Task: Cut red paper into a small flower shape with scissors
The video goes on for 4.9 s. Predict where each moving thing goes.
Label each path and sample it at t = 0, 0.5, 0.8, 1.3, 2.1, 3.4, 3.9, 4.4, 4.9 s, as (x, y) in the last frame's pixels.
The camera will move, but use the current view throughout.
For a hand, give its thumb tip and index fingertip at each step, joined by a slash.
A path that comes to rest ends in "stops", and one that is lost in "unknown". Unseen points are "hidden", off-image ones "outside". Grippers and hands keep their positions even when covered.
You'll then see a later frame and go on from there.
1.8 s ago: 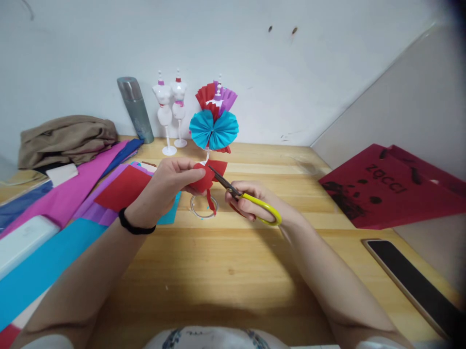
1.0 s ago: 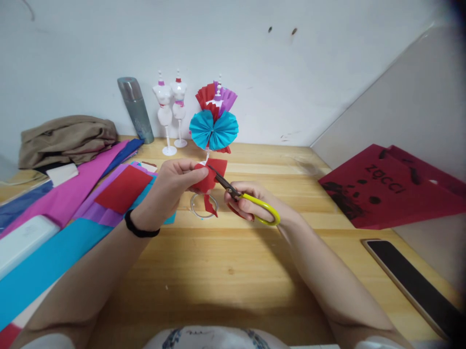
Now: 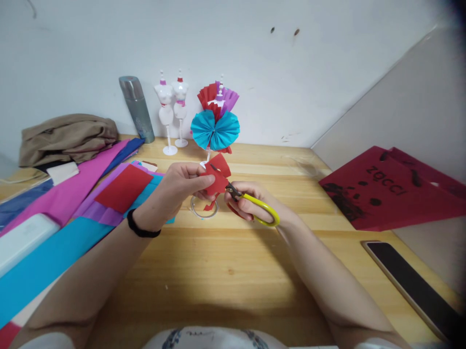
red paper flower: (216, 179) (217, 179) (217, 179) (216, 180) (212, 180) (205, 179) (209, 182) (208, 182) (205, 180)
left hand: (231, 185)/(212, 188) (232, 184)/(215, 188) (230, 184)/(212, 189) (229, 184)/(212, 188) (226, 185)/(212, 189) (218, 174)/(207, 183) (224, 179)/(207, 188) (224, 180)/(209, 187) (218, 179)/(211, 187)

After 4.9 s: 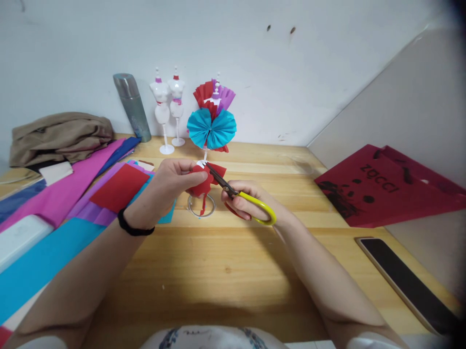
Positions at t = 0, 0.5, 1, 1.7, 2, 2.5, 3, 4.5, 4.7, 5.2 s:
scissors with yellow and red handles: (235, 194) (236, 194) (238, 195) (238, 197) (237, 196) (230, 187) (230, 198) (230, 207) stops
red paper flower: (201, 179) (197, 176) (194, 174) (192, 168) (192, 166) (192, 164) (191, 165) (206, 181) (209, 181) (212, 191)
red paper offcut: hidden hidden hidden hidden (193, 201) (193, 201) (193, 201) (251, 192) (264, 186) (264, 186)
left hand: (214, 178)/(207, 186) (212, 177)/(202, 186) (208, 174)/(203, 181) (206, 173)/(197, 179) (205, 171)/(196, 176) (208, 170)/(198, 175) (207, 170)/(195, 177) (217, 187)/(207, 190) (221, 186)/(211, 189) (228, 196)/(216, 200)
right hand: (230, 201)/(225, 204) (230, 201)/(225, 204) (230, 202)/(226, 205) (229, 203)/(230, 208) (229, 201)/(230, 207) (220, 190)/(227, 195) (226, 205)/(229, 199) (258, 180)/(252, 178) (235, 205)/(230, 201) (230, 211)/(224, 198)

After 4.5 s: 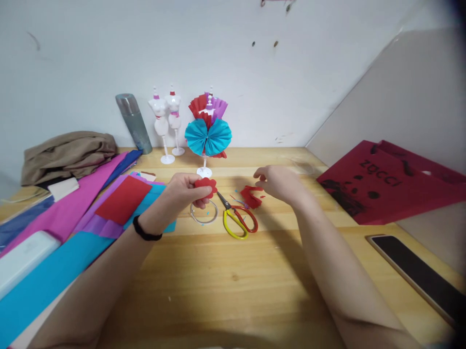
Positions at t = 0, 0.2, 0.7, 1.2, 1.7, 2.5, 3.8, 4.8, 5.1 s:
scissors with yellow and red handles: (232, 211) (232, 212) (230, 213) (244, 187) (256, 182) (250, 181) (224, 200) (222, 202) (219, 200)
red paper flower: (206, 187) (209, 187) (212, 197) (209, 199) (215, 199) (220, 196) (203, 185) (206, 189) (206, 188)
red paper offcut: (252, 196) (260, 188) stops
left hand: (217, 192)/(207, 196) (221, 191)/(211, 195) (229, 201)/(217, 205) (224, 203)/(214, 209) (227, 207)/(218, 210) (231, 198)/(221, 206) (209, 189)/(205, 197) (208, 194)/(205, 201) (208, 193)/(206, 200)
right hand: (259, 184)/(253, 182) (238, 210)/(233, 206) (234, 216)/(226, 204) (242, 203)/(241, 185) (222, 200)/(234, 183) (219, 193)/(232, 181) (226, 216)/(218, 215) stops

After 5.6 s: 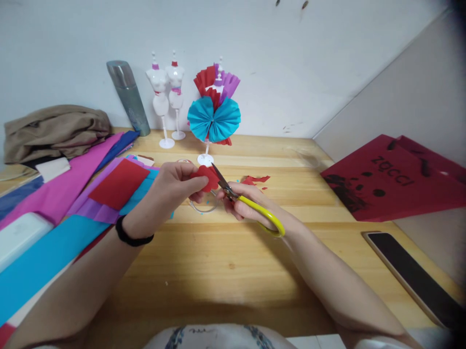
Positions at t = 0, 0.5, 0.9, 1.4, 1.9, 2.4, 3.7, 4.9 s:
scissors with yellow and red handles: (236, 197) (249, 182) (241, 184) (245, 181) (243, 183) (246, 181) (243, 183) (251, 180)
red paper flower: (208, 177) (215, 183) (220, 193) (221, 187) (220, 195) (221, 193) (219, 196) (224, 192)
left hand: (211, 184)/(210, 190) (222, 190)/(215, 194) (227, 199)/(219, 204) (234, 196)/(222, 200) (231, 205)/(223, 206) (230, 197)/(227, 201) (229, 193)/(223, 200) (227, 178)/(223, 196)
right hand: (234, 206)/(219, 204) (231, 184)/(226, 180) (217, 195)/(223, 182) (219, 189)/(228, 178) (219, 193)/(228, 179) (222, 189)/(229, 175) (220, 191)/(230, 177) (226, 185)/(236, 175)

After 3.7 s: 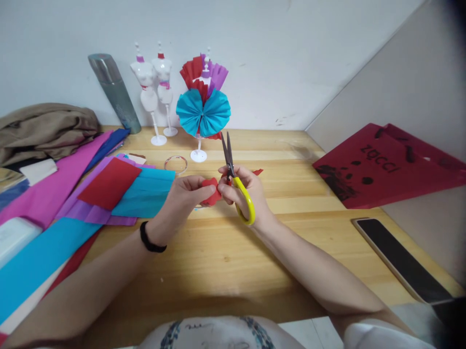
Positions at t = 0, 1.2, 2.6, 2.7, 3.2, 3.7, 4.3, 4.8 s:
scissors with yellow and red handles: (234, 177) (241, 174) (224, 193) stops
red paper flower: (210, 191) (215, 187) (196, 175) stops
left hand: (220, 188)/(214, 195) (216, 173)/(214, 191) (205, 178)/(200, 186) stops
right hand: (210, 186)/(221, 172) (216, 180)/(227, 170) (213, 203)/(211, 202) (213, 203)/(211, 202) (213, 201)/(215, 202) (216, 199)/(217, 202) (215, 200)/(218, 203) (213, 201)/(219, 204)

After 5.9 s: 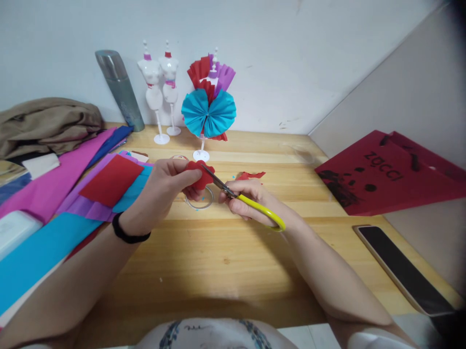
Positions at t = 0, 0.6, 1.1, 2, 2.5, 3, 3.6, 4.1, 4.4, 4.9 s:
red paper flower: (200, 174) (200, 174) (203, 176) (201, 176) (201, 175) (205, 179) (208, 180) (211, 181) stops
left hand: (208, 174)/(206, 184) (208, 175)/(204, 186) (210, 176)/(206, 187) (212, 177)/(207, 186) (213, 177)/(207, 186) (214, 181)/(210, 189) (217, 187)/(212, 191) (222, 184)/(216, 191) stops
right hand: (220, 209)/(226, 207) (221, 207)/(228, 208) (223, 203)/(231, 207) (224, 203)/(231, 208) (222, 204)/(231, 208) (225, 202)/(233, 207) (225, 202)/(236, 206) (225, 202)/(229, 208) stops

